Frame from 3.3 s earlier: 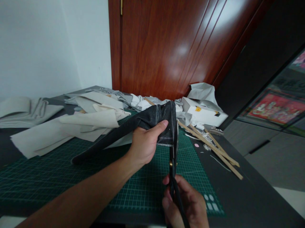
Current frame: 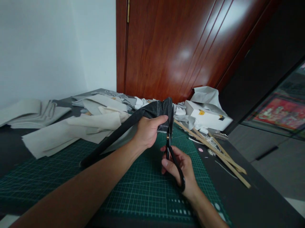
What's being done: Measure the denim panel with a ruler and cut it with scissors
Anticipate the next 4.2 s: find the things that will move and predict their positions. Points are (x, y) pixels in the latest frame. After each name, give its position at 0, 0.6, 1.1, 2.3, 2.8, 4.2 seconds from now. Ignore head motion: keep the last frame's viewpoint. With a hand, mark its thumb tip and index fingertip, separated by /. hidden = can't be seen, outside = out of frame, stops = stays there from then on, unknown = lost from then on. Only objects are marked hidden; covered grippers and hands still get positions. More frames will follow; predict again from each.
dark denim panel: (136, 118) (141, 122) (140, 121) (140, 121) (140, 123) (140, 124)
left hand: (171, 116)/(167, 113) (176, 120)/(171, 118) (175, 120)/(172, 119) (175, 120)/(172, 118) (176, 122)/(173, 121) (175, 122)/(173, 124)
right hand: (159, 160)/(160, 152) (163, 166)/(163, 157) (163, 165)/(163, 159) (163, 163)/(164, 161) stops

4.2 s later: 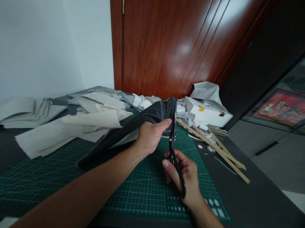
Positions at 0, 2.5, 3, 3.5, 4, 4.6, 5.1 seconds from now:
dark denim panel: (137, 122) hidden (139, 126) (139, 126) (139, 127) (140, 129) (135, 122)

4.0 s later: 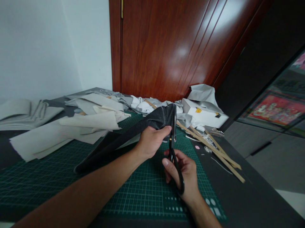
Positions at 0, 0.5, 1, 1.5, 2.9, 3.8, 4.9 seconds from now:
dark denim panel: (137, 129) (138, 130) (133, 123) (126, 122) (125, 114) (126, 113) (129, 116)
black tailor's scissors: (172, 146) (173, 146) (173, 146) (166, 149) stops
left hand: (173, 127)/(171, 133) (174, 129)/(173, 132) (160, 114)/(161, 111) (155, 118)/(154, 113) (156, 113)/(156, 104) (160, 106)/(160, 105) (164, 111)/(164, 110)
right hand: (161, 158)/(163, 156) (163, 157)/(165, 155) (163, 157)/(165, 155) (156, 164)/(159, 160) (153, 167)/(157, 163) stops

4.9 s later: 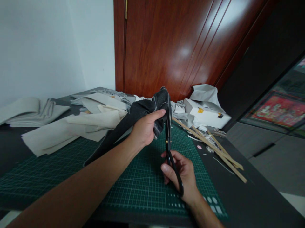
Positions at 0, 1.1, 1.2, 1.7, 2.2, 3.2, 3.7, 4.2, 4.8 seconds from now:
dark denim panel: (134, 115) (136, 120) (136, 120) (136, 120) (136, 120) (135, 121) (135, 121) (135, 123) (136, 126)
left hand: (168, 110)/(168, 109) (171, 113)/(171, 114) (172, 113)/(172, 114) (172, 114)/(171, 114) (171, 113)/(171, 113) (171, 114)/(170, 114) (171, 114)/(170, 114) (171, 114)/(171, 115) (175, 118)/(175, 120)
right hand: (159, 165)/(161, 158) (164, 166)/(162, 157) (165, 166)/(163, 157) (165, 164)/(163, 156) (165, 163)/(164, 157) (163, 161)/(164, 158) stops

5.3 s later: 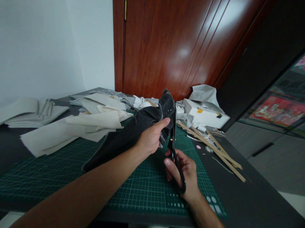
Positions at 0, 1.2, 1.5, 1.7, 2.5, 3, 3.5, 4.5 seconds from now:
dark denim panel: (136, 127) (130, 118) (129, 114) (129, 114) (133, 115) (137, 119) (135, 118) (138, 124)
black tailor's scissors: (173, 146) (165, 150) (166, 150) (166, 150) (166, 150) (171, 148) stops
left hand: (174, 118)/(173, 120) (161, 110)/(160, 110) (160, 106)/(160, 107) (160, 109)/(163, 107) (165, 106)/(167, 108) (170, 113)/(174, 118) (166, 110)/(170, 110) (171, 113)/(178, 122)
right hand: (163, 159)/(165, 157) (155, 166)/(160, 162) (156, 166)/(160, 162) (155, 165)/(160, 161) (159, 169)/(158, 161) (167, 166)/(163, 157) (163, 168)/(162, 159) (163, 165)/(162, 158)

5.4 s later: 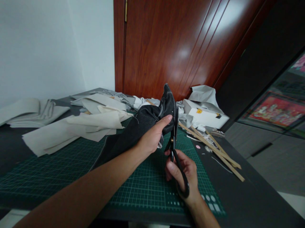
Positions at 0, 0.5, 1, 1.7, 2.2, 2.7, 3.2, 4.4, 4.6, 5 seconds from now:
dark denim panel: (139, 125) (139, 126) (139, 126) (139, 126) (140, 127) (140, 127) (140, 127) (132, 118) (132, 117) (131, 116)
left hand: (175, 115)/(179, 121) (174, 115)/(179, 120) (174, 115)/(179, 122) (175, 117)/(178, 124) (174, 119)/(177, 127) (175, 119)/(177, 127) (175, 119)/(176, 129) (162, 112)/(165, 111) (161, 113)/(165, 112) (160, 118)/(161, 112)
right hand: (165, 163)/(165, 156) (165, 161)/(166, 157) (164, 159)/(166, 158) (164, 160)/(166, 157) (165, 160)/(167, 157) (164, 159)/(166, 158) (164, 158)/(166, 158) (159, 163)/(162, 160) stops

